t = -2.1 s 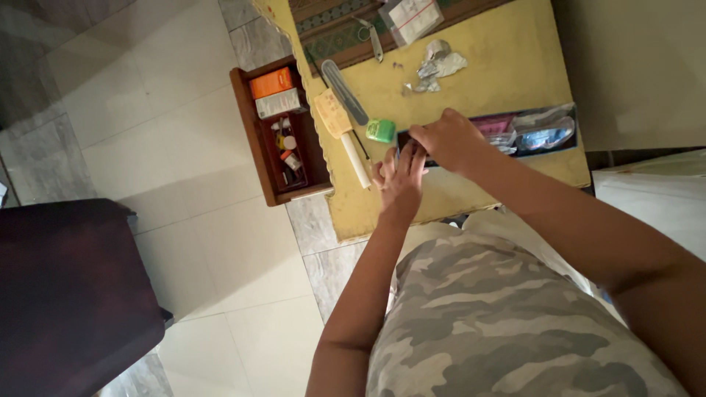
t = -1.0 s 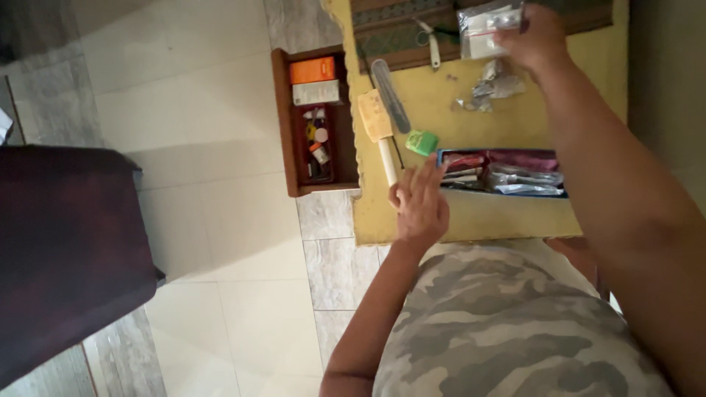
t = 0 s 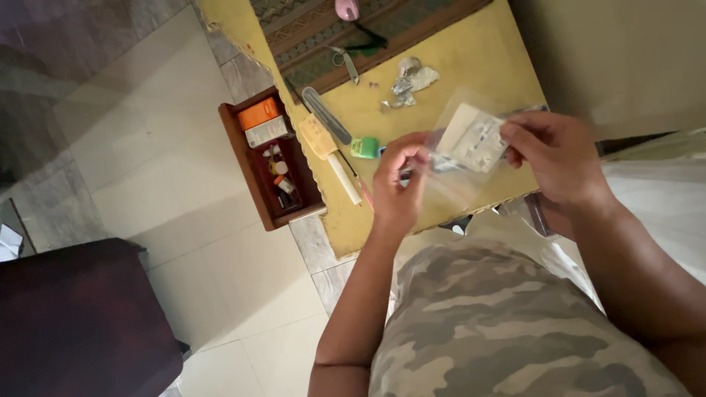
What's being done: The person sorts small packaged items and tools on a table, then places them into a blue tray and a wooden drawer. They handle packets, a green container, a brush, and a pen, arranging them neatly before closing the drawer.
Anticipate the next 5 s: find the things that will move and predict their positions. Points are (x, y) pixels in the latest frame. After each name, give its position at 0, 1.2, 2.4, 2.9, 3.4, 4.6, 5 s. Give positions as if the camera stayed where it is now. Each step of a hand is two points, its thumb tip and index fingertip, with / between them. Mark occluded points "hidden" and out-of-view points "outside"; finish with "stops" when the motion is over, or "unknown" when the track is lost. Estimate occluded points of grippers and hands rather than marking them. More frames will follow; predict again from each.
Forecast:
clear plastic pill packet: (469, 141) (503, 137) (517, 124) (510, 125) (519, 123) (516, 128) (516, 128)
small green container: (365, 147) (365, 147) (365, 147) (365, 147) (365, 147) (298, 149) (263, 183)
left hand: (419, 165)/(425, 156) (441, 163)/(438, 147) (449, 170)/(448, 165) (451, 179)/(454, 165) (449, 189)/(449, 167) (315, 149)/(288, 144) (278, 181)/(256, 177)
right hand: (507, 128)/(500, 134) (515, 137)/(527, 117) (475, 168)/(481, 164) (480, 163)/(486, 157) (488, 161)/(482, 159) (511, 141)/(513, 137) (410, 222)/(408, 215)

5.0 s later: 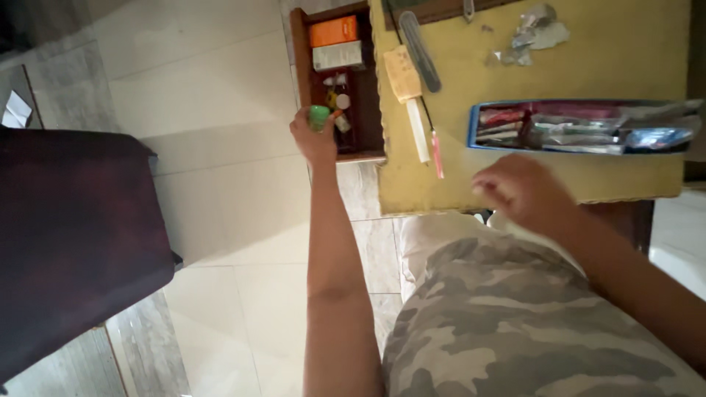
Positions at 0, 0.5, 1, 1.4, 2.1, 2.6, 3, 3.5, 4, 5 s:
small green container: (319, 115) (332, 86) stops
thin pink pen-like tool: (437, 156) (437, 156) (437, 156) (437, 156) (443, 152) (447, 148) (450, 141) (441, 147) (430, 150) (318, 113)
white tube: (418, 131) (418, 131) (418, 131) (418, 131) (418, 131) (423, 141) (416, 152) (426, 162) (416, 157) (416, 157)
left hand: (331, 118)/(309, 107) (328, 96)/(332, 75) (344, 105)/(347, 103) (344, 124)/(340, 121) (415, 127)/(405, 108) (421, 119)/(392, 90) (420, 139)/(390, 105) (427, 132)/(396, 106) (425, 149)/(424, 136) (331, 116)/(337, 120)
right hand: (482, 191)/(481, 182) (425, 215)/(423, 212) (412, 218)/(411, 215) (446, 186)/(448, 177) (446, 166)/(458, 160) (448, 163)/(461, 156) (449, 165)/(458, 153) (451, 167)/(458, 151) (438, 173)/(453, 141) (420, 157)/(422, 131)

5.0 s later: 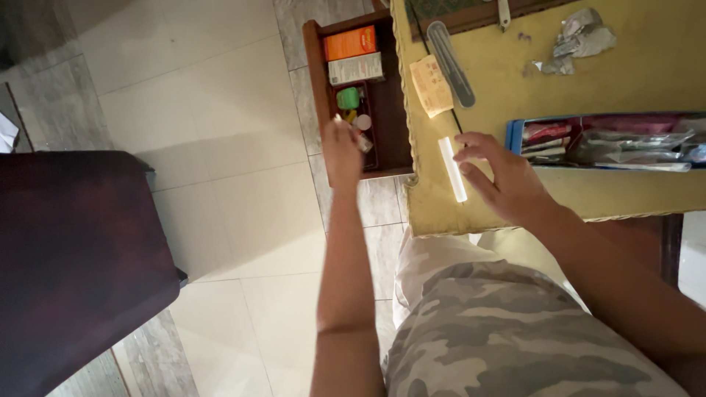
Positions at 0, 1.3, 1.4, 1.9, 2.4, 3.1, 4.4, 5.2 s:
thin black stick: (452, 110) (448, 107) (446, 98) (465, 86) (593, 17) outside stops
yellow-orange sachet: (431, 86) (431, 86) (431, 86) (436, 86) (449, 91) (442, 101) stops
long gray plastic case: (451, 64) (451, 64) (451, 64) (451, 64) (451, 64) (451, 64) (451, 64) outside
left hand: (349, 125)/(355, 129) (406, 99)/(390, 69) (426, 100)/(413, 64) (435, 111)/(425, 79) (444, 116)/(434, 87) (449, 142)/(417, 120) (460, 164)/(426, 136) (459, 173)/(425, 140)
right hand: (462, 169)/(462, 141) (457, 148)/(458, 136) (455, 138)/(457, 122) (498, 149)/(495, 147) (607, 45)/(616, 34) (479, 82)/(493, 63) (479, 76)/(492, 57) (515, 29)/outside

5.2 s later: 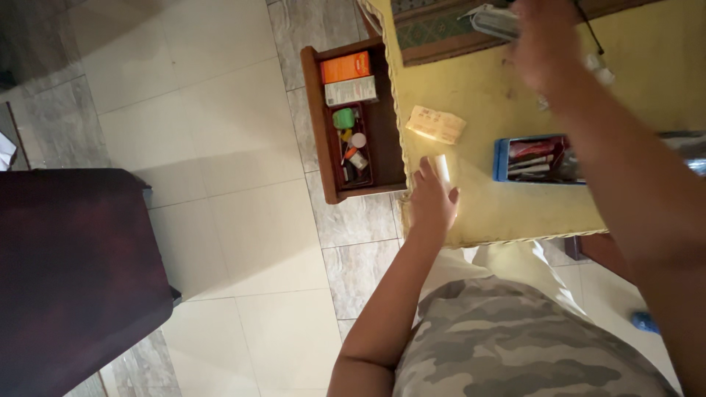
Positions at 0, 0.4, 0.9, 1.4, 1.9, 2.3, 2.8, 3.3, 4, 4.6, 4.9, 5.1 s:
white tube: (445, 176) (437, 172) (426, 158) (442, 110) (549, 6) outside outside stops
yellow-orange sachet: (435, 125) (426, 117) (454, 62) (457, 84) outside outside outside hidden hidden hidden hidden hidden
long gray plastic case: (502, 23) (521, 21) stops
long blue tray of packets: (574, 160) (574, 160) (574, 160) (574, 160) (574, 160) (625, 131) (644, 138) (612, 148) (374, 160) (355, 160) (356, 164) (371, 165)
left hand: (456, 190)/(422, 158) (441, 181)/(423, 160) (418, 162)/(420, 141) (441, 120)/(425, 99) (500, 107)/(502, 87) (489, 141)/(489, 127) (503, 155)/(481, 140) (486, 177)/(467, 155) (358, 233)/(336, 219) (349, 220)/(329, 216) (354, 222)/(329, 221) (376, 225)/(361, 223)
right hand: (506, 52)/(513, 16) (436, 136)/(434, 101) (461, 66)/(457, 56) (466, 89)/(463, 77) (555, 36)/outside outside outside (704, 130)/(670, 136) (419, 110)/(416, 87) (413, 162)/(409, 146) (409, 165)/(408, 144) (388, 177)/(402, 144)

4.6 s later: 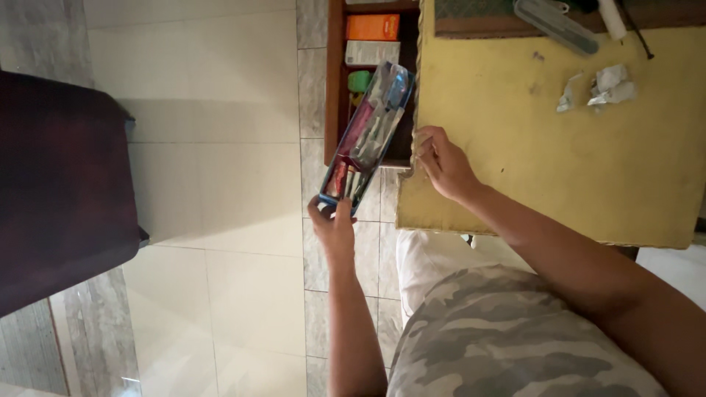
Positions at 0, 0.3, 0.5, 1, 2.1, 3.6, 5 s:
long blue tray of packets: (366, 138) (367, 142) (383, 146) (390, 148) (385, 154) (386, 117) (397, 97)
left hand: (344, 201)/(324, 193) (350, 204)/(323, 198) (372, 210)/(355, 206) (341, 139)/(317, 134) (341, 123)/(322, 115) (376, 158)/(374, 124) (386, 50)/(404, 48)
right hand: (420, 152)/(419, 136) (416, 154)/(418, 133) (392, 163)/(412, 132) (400, 177)/(417, 139) (395, 180)/(411, 152) (380, 162)/(390, 117) (370, 188)/(347, 155)

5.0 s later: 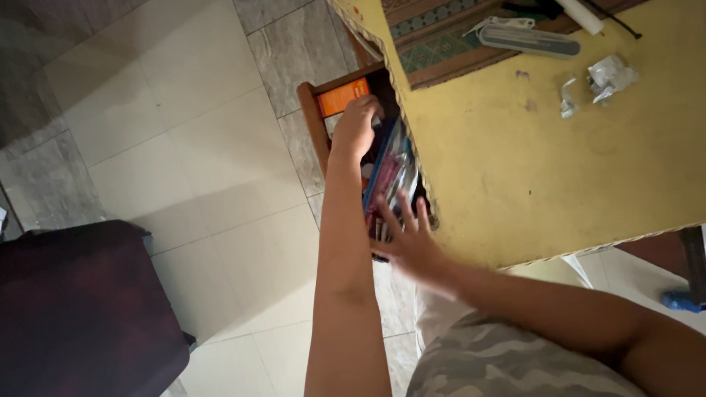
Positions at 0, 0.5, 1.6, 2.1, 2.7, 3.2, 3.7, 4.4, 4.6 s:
long blue tray of packets: (392, 182) (387, 185) (384, 178) (388, 177) (395, 169) (389, 165) (388, 148) stops
left hand: (363, 124)/(379, 117) (358, 154)/(356, 151) (347, 226)/(360, 219) (356, 225)/(371, 222) (370, 222)/(383, 219) (393, 238)/(382, 230) (404, 219)/(387, 209) (397, 225)/(382, 211) (388, 208)/(387, 196)
right hand: (391, 258)/(359, 236) (371, 271)/(351, 239) (384, 261)/(356, 236) (388, 256)/(363, 233) (406, 249)/(379, 234) (411, 242)/(408, 230) (417, 224)/(408, 214) (423, 224)/(416, 219) (424, 224)/(417, 220)

